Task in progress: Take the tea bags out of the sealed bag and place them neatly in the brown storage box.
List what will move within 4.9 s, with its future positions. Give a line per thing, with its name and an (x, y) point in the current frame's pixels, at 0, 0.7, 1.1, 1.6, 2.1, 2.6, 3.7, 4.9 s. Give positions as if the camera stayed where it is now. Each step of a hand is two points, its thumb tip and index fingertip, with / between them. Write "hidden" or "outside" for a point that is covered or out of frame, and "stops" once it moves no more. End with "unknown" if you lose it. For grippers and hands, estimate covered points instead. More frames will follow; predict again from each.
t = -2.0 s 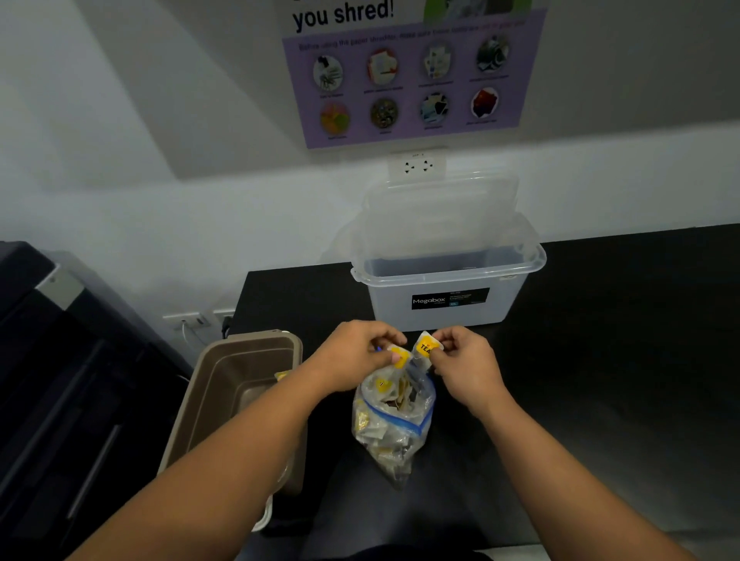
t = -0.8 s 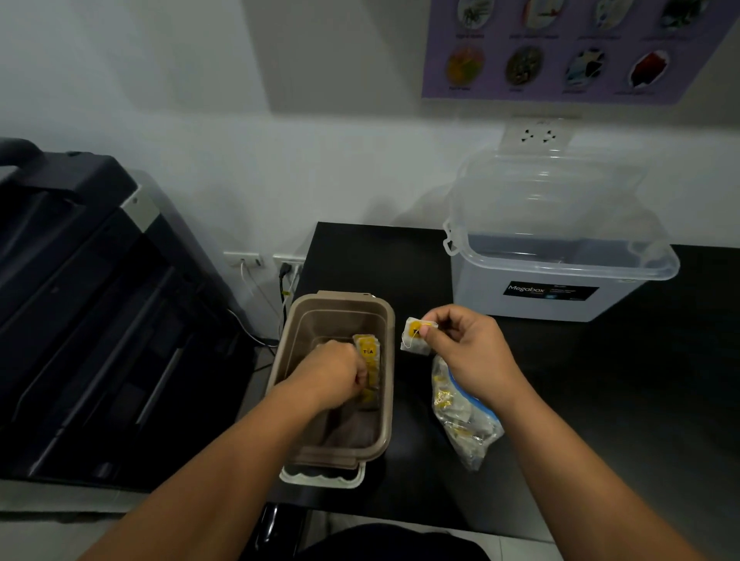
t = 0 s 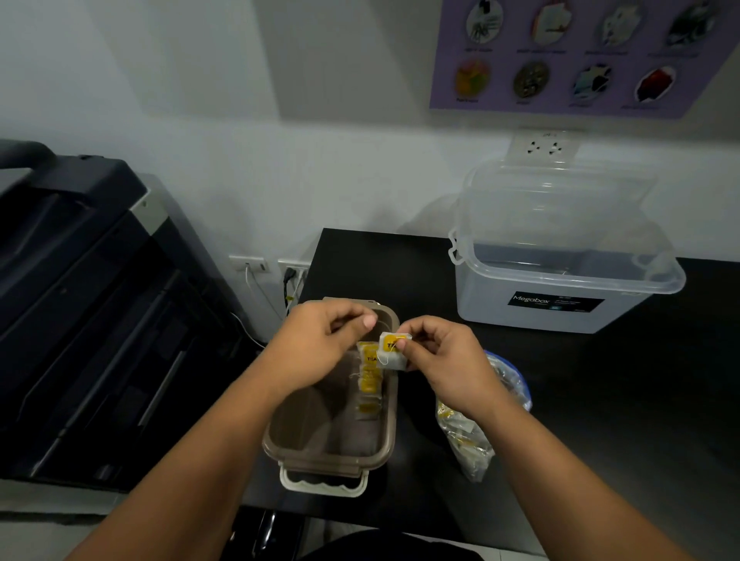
white tea bag with yellow tag: (393, 350) (351, 426) (372, 410) hidden hidden hidden hidden hidden
left hand: (373, 324)/(380, 320) (346, 412)/(351, 415) (356, 406)/(357, 401) (361, 433)/(344, 429) (367, 406)/(356, 402) (369, 410)/(350, 378) (377, 343)/(375, 322) (454, 376)/(465, 354)
right hand: (398, 342)/(393, 339) (390, 360)/(407, 334) (384, 372)/(393, 348) (384, 372)/(387, 355) (383, 373)/(387, 358) (383, 373)/(387, 359) (453, 350)/(450, 333) (488, 383)/(493, 389)

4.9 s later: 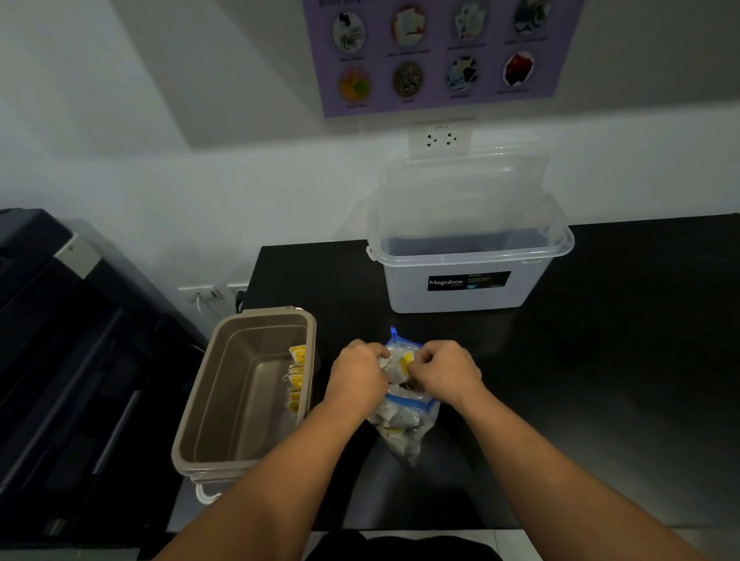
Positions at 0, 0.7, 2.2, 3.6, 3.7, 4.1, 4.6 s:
clear zip bag with blue seal: (405, 409) (411, 404) (382, 399) stops
white tea bag with yellow tag: (400, 365) (436, 347) (409, 320) (304, 346) (301, 348) (283, 360) (270, 431)
white tea bag with yellow tag: hidden hidden (364, 307) (298, 413) (297, 414) (265, 418) hidden
left hand: (376, 367)/(387, 344) (400, 363)/(412, 361) (359, 295)/(362, 295) (285, 399)/(287, 397) (286, 402)/(286, 398) (271, 375)/(275, 354) (259, 430)/(263, 425)
right hand: (410, 368)/(414, 373) (439, 346)/(438, 335) (413, 313)/(415, 313) (313, 340)/(308, 337) (309, 341)/(303, 340) (289, 353)/(280, 350) (300, 351)/(305, 326)

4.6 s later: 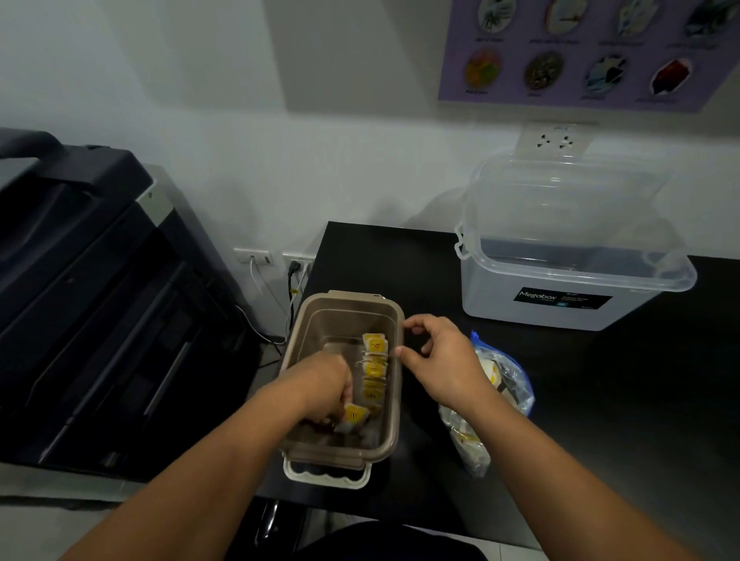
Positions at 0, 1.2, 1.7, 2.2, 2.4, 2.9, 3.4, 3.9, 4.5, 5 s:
clear zip bag with blue seal: (491, 403) (491, 403) (491, 403) (490, 420) (487, 420) (493, 424) (509, 426) (493, 418) (477, 412) (477, 412)
white tea bag with yellow tag: (351, 418) (370, 411) hidden hidden hidden hidden hidden hidden hidden hidden
white tea bag with yellow tag: hidden hidden hidden hidden hidden (481, 387) (516, 361) (543, 369) (535, 354) (505, 334)
white tea bag with yellow tag: hidden hidden hidden hidden hidden hidden hidden hidden (490, 365) (473, 317)
left hand: (341, 415)/(344, 410) (364, 424)/(348, 423) (464, 338)/(462, 336) (465, 394)/(477, 387) (461, 399)/(477, 385) (456, 401)/(466, 377) (486, 369)/(488, 363) (470, 387)/(458, 374) (481, 358)/(476, 350) (449, 310)/(449, 307)
right hand: (395, 345)/(399, 319) (398, 352)/(410, 320) (496, 351)/(490, 339) (478, 401)/(487, 395) (471, 403)/(482, 388) (493, 389)/(492, 390) (521, 378)/(522, 351) (546, 369)/(529, 360) (539, 344)/(527, 341) (512, 330)/(510, 327)

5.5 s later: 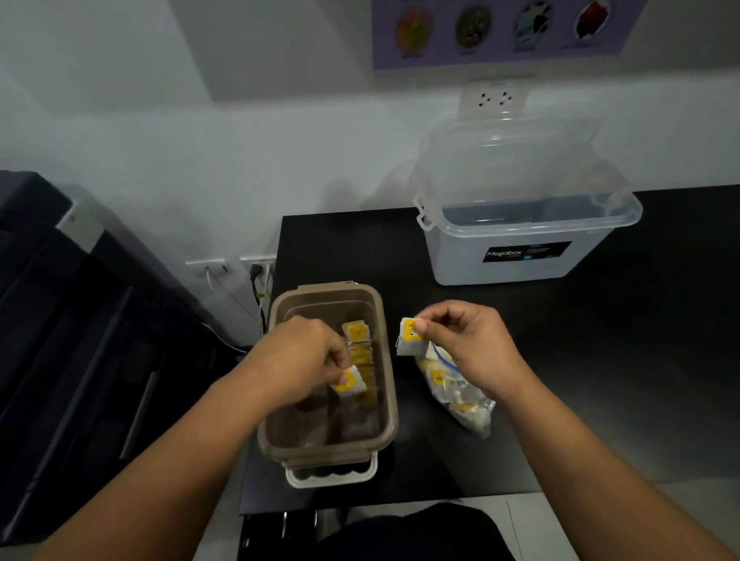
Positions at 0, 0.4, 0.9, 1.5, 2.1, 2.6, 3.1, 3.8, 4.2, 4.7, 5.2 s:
clear zip bag with blue seal: (458, 393) (458, 393) (458, 393) (458, 393) (458, 393) (458, 393) (474, 377) (466, 380) (477, 372) (466, 376) (471, 372)
white tea bag with yellow tag: (410, 335) (405, 345) (399, 363) (357, 368) hidden hidden hidden hidden hidden hidden hidden
white tea bag with yellow tag: (348, 381) (357, 410) (362, 413) (362, 413) hidden hidden hidden hidden hidden hidden hidden
white tea bag with yellow tag: hidden hidden hidden hidden hidden hidden hidden (451, 347) (477, 334) (489, 331) (489, 330)
left hand: (346, 376)/(347, 370) (352, 397)/(357, 396) (364, 388)/(362, 382) (361, 365)/(355, 364) (354, 407)/(353, 404) (362, 403)/(356, 396) (464, 334)/(464, 328) (445, 367)/(437, 353) (447, 343)/(452, 335) (450, 333)/(454, 323) (459, 324)/(460, 328)
right hand: (416, 326)/(415, 321) (416, 343)/(410, 335) (410, 355)/(404, 353) (383, 338)/(380, 321) (380, 359)/(382, 334) (394, 344)/(397, 325) (481, 335)/(471, 328) (463, 341)/(465, 341) (486, 332)/(492, 327) (495, 328)/(489, 313) (500, 319)/(489, 317)

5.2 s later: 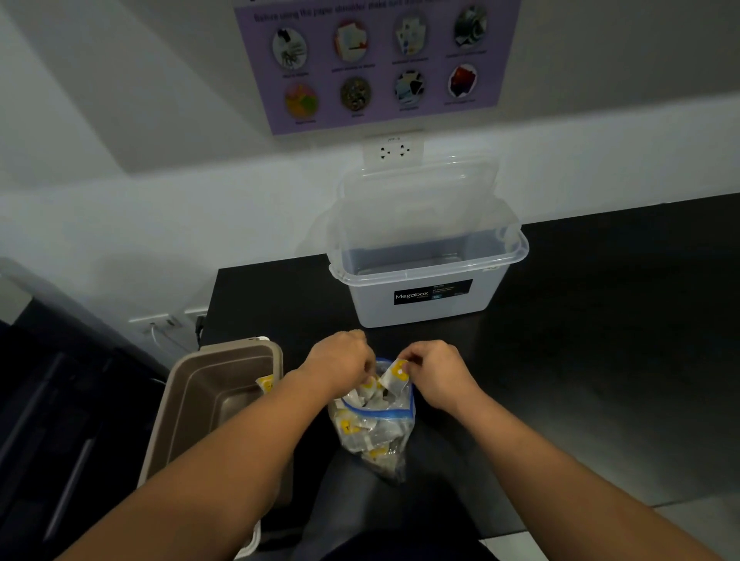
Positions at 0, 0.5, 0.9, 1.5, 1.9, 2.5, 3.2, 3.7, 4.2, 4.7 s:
clear zip bag with blue seal: (375, 421) (375, 398) stops
white tea bag with yellow tag: (395, 375) (386, 362) (332, 351) (260, 384) (256, 391) (235, 443) (243, 476) (247, 496) (252, 497) hidden
white tea bag with yellow tag: (368, 385) (336, 353) (240, 393) (259, 479) hidden hidden hidden hidden hidden hidden
left hand: (366, 371)/(369, 374) (333, 346)/(331, 344) (240, 389)/(233, 386) (251, 474)/(249, 480) (258, 464)/(260, 457) (230, 451)/(223, 447) (243, 492)/(246, 486) (238, 507)/(233, 498) (238, 495)/(240, 485) (247, 497)/(247, 488)
right hand: (405, 363)/(396, 361) (398, 353)/(393, 355) (343, 345)/(337, 344) (274, 377)/(267, 372) (269, 384)/(262, 379) (238, 422)/(229, 412) (267, 406)/(277, 362) stops

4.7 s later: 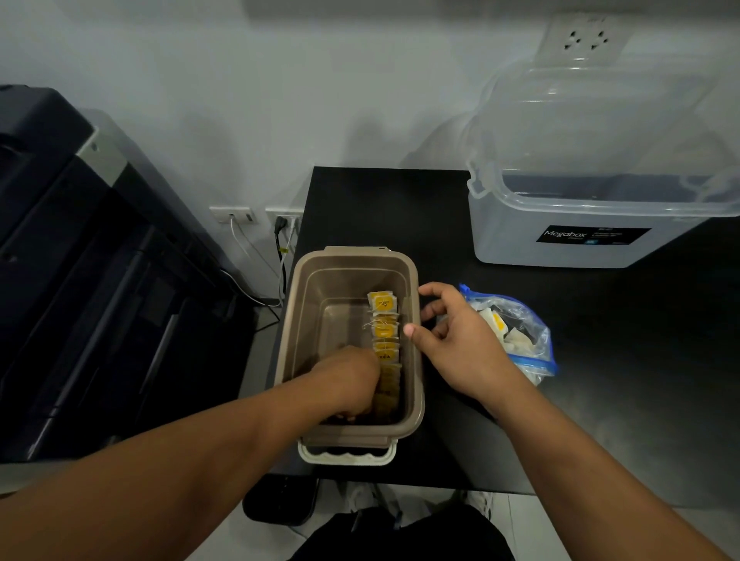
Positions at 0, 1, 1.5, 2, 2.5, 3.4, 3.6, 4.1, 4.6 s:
clear zip bag with blue seal: (513, 339) (513, 339) (513, 339) (513, 339) (513, 339) (508, 373) (500, 365) (500, 387) (505, 386)
left hand: (360, 406)/(356, 397) (355, 397)/(353, 407) (359, 400)/(356, 411) (354, 393)/(358, 400) (373, 310)/(391, 311) (519, 325)/(522, 325) (487, 342)/(483, 341) (497, 381)/(474, 360) (505, 366)/(498, 363)
right hand: (407, 323)/(416, 284) (405, 323)/(413, 287) (404, 324)/(413, 287) (409, 322)/(415, 289) (414, 327)/(415, 288) (520, 351)/(519, 348) (515, 348)/(516, 340) (524, 375)/(521, 355) (519, 354)/(515, 352)

